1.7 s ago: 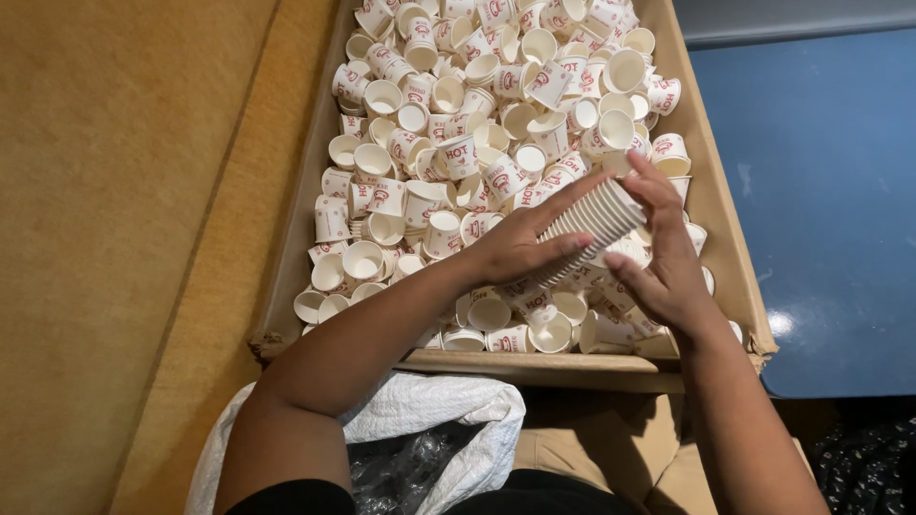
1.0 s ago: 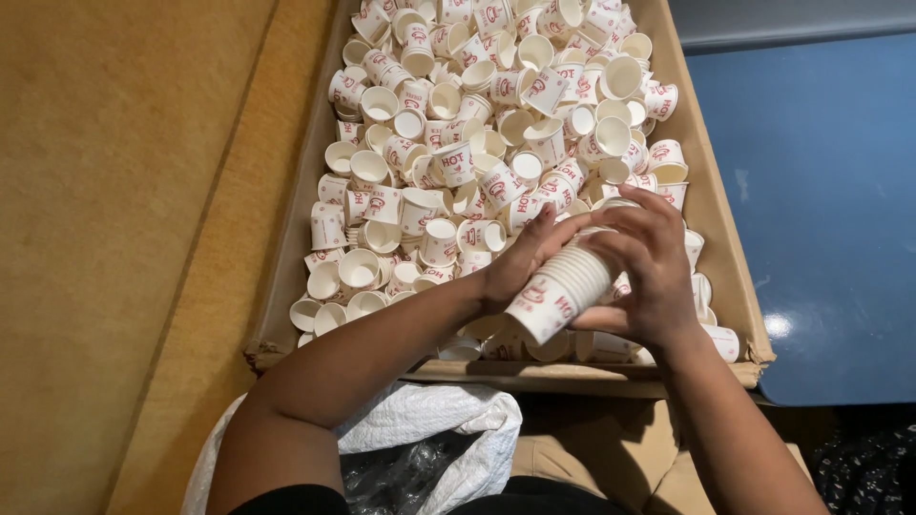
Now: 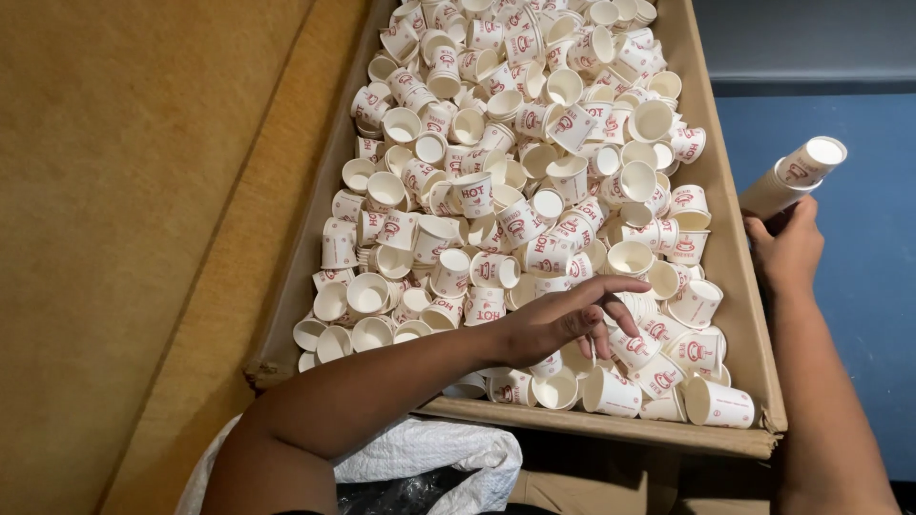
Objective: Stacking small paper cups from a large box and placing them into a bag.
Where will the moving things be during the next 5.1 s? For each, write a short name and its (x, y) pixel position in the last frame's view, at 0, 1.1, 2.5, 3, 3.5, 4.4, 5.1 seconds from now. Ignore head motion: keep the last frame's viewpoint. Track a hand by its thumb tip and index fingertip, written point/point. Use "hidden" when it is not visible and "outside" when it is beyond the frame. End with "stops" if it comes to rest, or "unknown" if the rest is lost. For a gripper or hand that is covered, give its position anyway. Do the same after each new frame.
stack of paper cups: (790, 177) (805, 189) stops
stack of paper cups: hidden (565, 218) (552, 204) (508, 192) (558, 233) (544, 229) (572, 262)
left hand: (589, 309)/(642, 285) (570, 251)/(585, 182) (587, 236)/(564, 173) (531, 193)/(520, 179) (586, 268)/(578, 177) (579, 255)/(561, 205) (595, 304)/(607, 209)
right hand: (745, 216)/(790, 202) (613, 284)/(639, 238) (622, 184)/(632, 136) (547, 244)/(554, 222) (581, 233)/(571, 222) (610, 239)/(611, 227) (607, 252)/(605, 232)

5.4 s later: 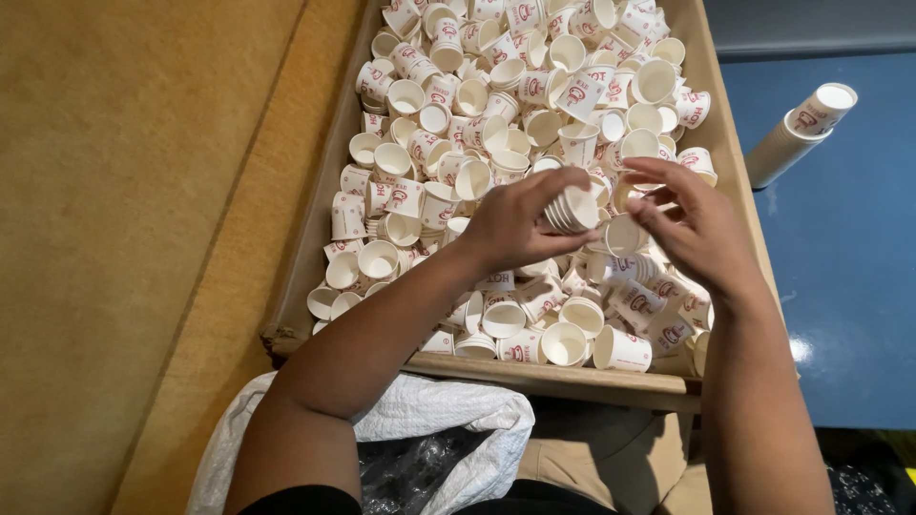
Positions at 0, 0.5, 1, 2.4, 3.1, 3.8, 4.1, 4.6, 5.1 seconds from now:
stack of paper cups: (568, 209) (577, 224) (579, 228) (567, 210) (555, 204) (563, 221) (567, 232) (566, 251) (574, 278)
left hand: (594, 241)/(585, 179) (596, 259)/(599, 162) (605, 263)/(608, 189) (599, 245)/(604, 157) (592, 225)/(577, 165) (600, 244)/(588, 191) (601, 265)/(608, 179) (589, 283)/(621, 205) (592, 315)/(633, 265)
right hand: (618, 216)/(624, 173) (625, 209)/(625, 157) (595, 226)/(609, 148) (606, 195)/(605, 196) (625, 200)/(624, 168) (645, 223)/(648, 209) (664, 213)/(664, 202) (623, 245)/(614, 221) (609, 254)/(611, 198)

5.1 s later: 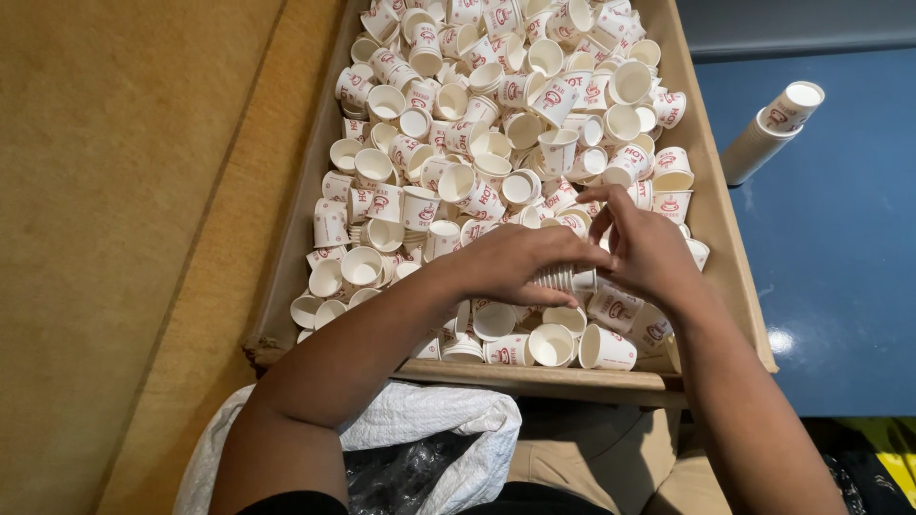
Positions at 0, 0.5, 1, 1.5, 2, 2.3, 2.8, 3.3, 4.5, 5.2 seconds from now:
stack of paper cups: (554, 278) (556, 244) (566, 243) (558, 231) (560, 224) (559, 223) (555, 224) (558, 221) (560, 234) (559, 236)
left hand: (573, 313)/(611, 262) (576, 280)/(595, 181) (586, 268)/(602, 205) (579, 259)/(580, 168) (583, 252)/(584, 160) (578, 241)/(582, 180) (569, 259)/(576, 183) (578, 249)/(577, 163) (578, 259)/(584, 178) (575, 269)/(588, 184)
right hand: (588, 253)/(589, 197) (630, 216)/(623, 197) (609, 184)/(646, 136) (582, 216)/(602, 164) (593, 211)/(597, 153) (602, 220)/(623, 176) (582, 215)/(581, 167) (588, 216)/(581, 183) (626, 150)/(687, 94) (569, 207)/(560, 156)

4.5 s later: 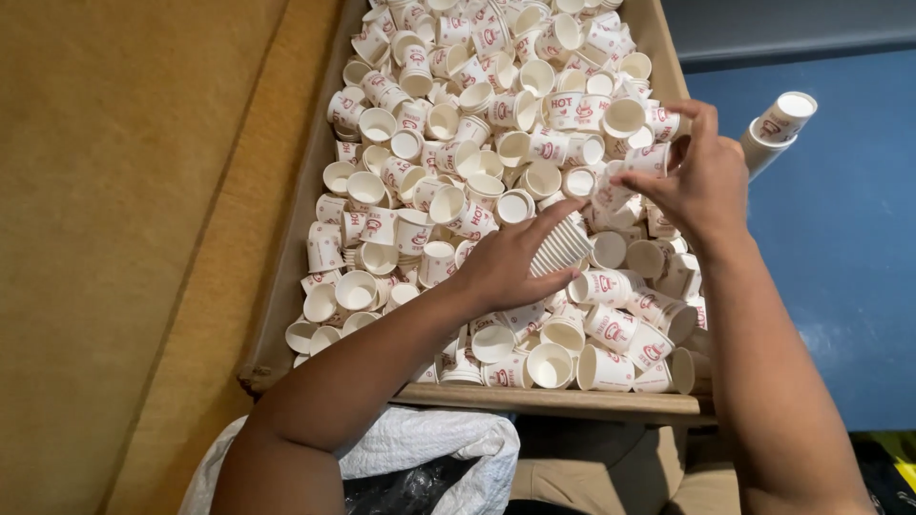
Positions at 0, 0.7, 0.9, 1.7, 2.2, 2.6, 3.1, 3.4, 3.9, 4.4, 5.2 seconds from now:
stack of paper cups: (557, 252) (556, 254) (543, 224) (560, 239) (553, 239) (558, 243) (552, 230) (561, 245) (566, 239) (577, 245) (572, 238)
left hand: (575, 277)/(579, 198) (574, 286)/(583, 203) (566, 249)/(559, 179) (584, 271)/(581, 170) (573, 265)/(571, 191) (583, 270)/(583, 196) (573, 246)/(567, 174) (585, 271)/(591, 193) (583, 265)/(585, 183) (586, 276)/(593, 204) (589, 268)/(589, 171)
right hand: (620, 169)/(676, 114) (565, 227)/(554, 177) (612, 202)/(607, 194) (593, 205)/(593, 190) (609, 228)/(614, 209) (599, 221)/(583, 241) (610, 213)/(627, 199) (600, 221)/(574, 215) (636, 207)/(645, 176) (599, 227)/(592, 195) (635, 201)/(615, 206)

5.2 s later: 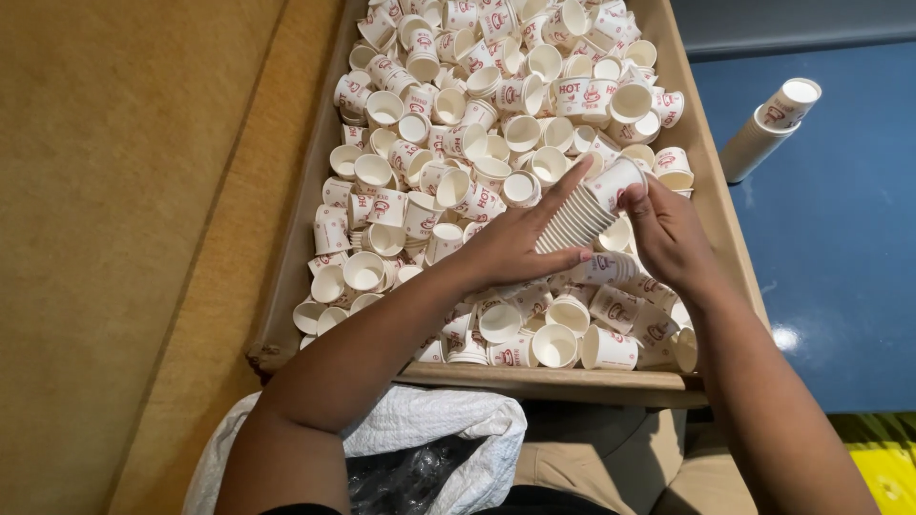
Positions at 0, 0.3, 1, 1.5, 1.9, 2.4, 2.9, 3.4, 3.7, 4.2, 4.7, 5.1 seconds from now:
stack of paper cups: (571, 227) (573, 225) (560, 230) (585, 253) (583, 240) (564, 207) (568, 223) (614, 230) (577, 273) (765, 156) (809, 173) (787, 154)
left hand: (588, 258)/(587, 160) (582, 257)/(590, 173) (577, 260)/(589, 174) (578, 293)/(610, 210) (582, 278)/(605, 199) (574, 241)/(579, 157) (577, 258)/(592, 174) (589, 279)/(604, 189) (565, 235)/(596, 262) (550, 202)/(604, 195) (571, 239)/(607, 221) (573, 255)/(607, 221)
right hand: (633, 189)/(613, 195) (643, 197)/(604, 205) (645, 209)/(642, 190) (626, 218)/(620, 211) (620, 219)/(613, 207) (617, 231)/(624, 221) (679, 193)/(661, 164) (628, 186)/(576, 166) (555, 324)/(556, 244) (685, 220)/(702, 164) (753, 202)/(806, 191) (727, 194)/(773, 179)

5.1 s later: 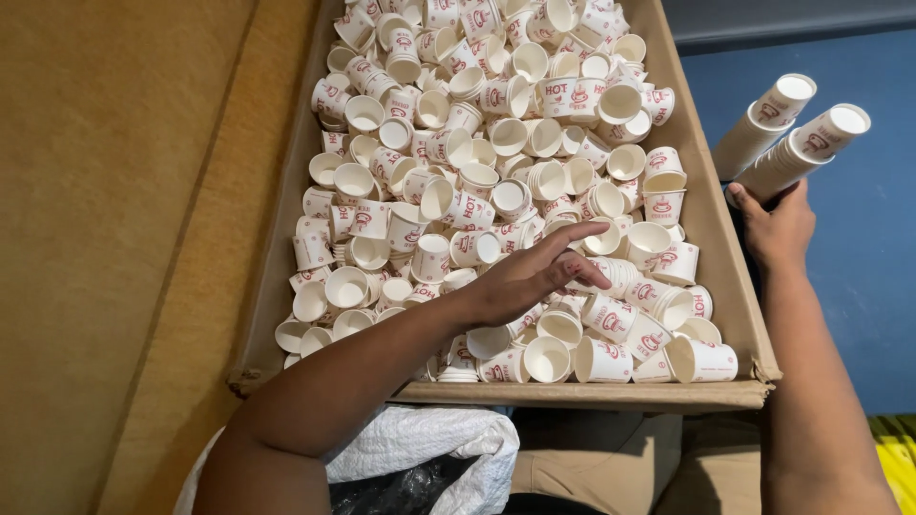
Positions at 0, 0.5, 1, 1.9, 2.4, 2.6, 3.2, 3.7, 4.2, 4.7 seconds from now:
stack of paper cups: (797, 154) (826, 198) stops
white woven sack: (371, 458) (371, 458) (411, 513) outside outside outside outside outside outside outside
bunch of clear printed plastic sleeves: (389, 486) (389, 486) (389, 486) (389, 486) outside outside (303, 395) (348, 480) (314, 500) (325, 499)
left hand: (568, 267)/(605, 226) (556, 244)/(578, 198) (503, 272)/(495, 233) unknown
right hand: (731, 189)/(778, 172) (748, 225)/(836, 184) (569, 505)/(544, 464) outside outside outside outside outside outside/(403, 456) outside/(415, 490)

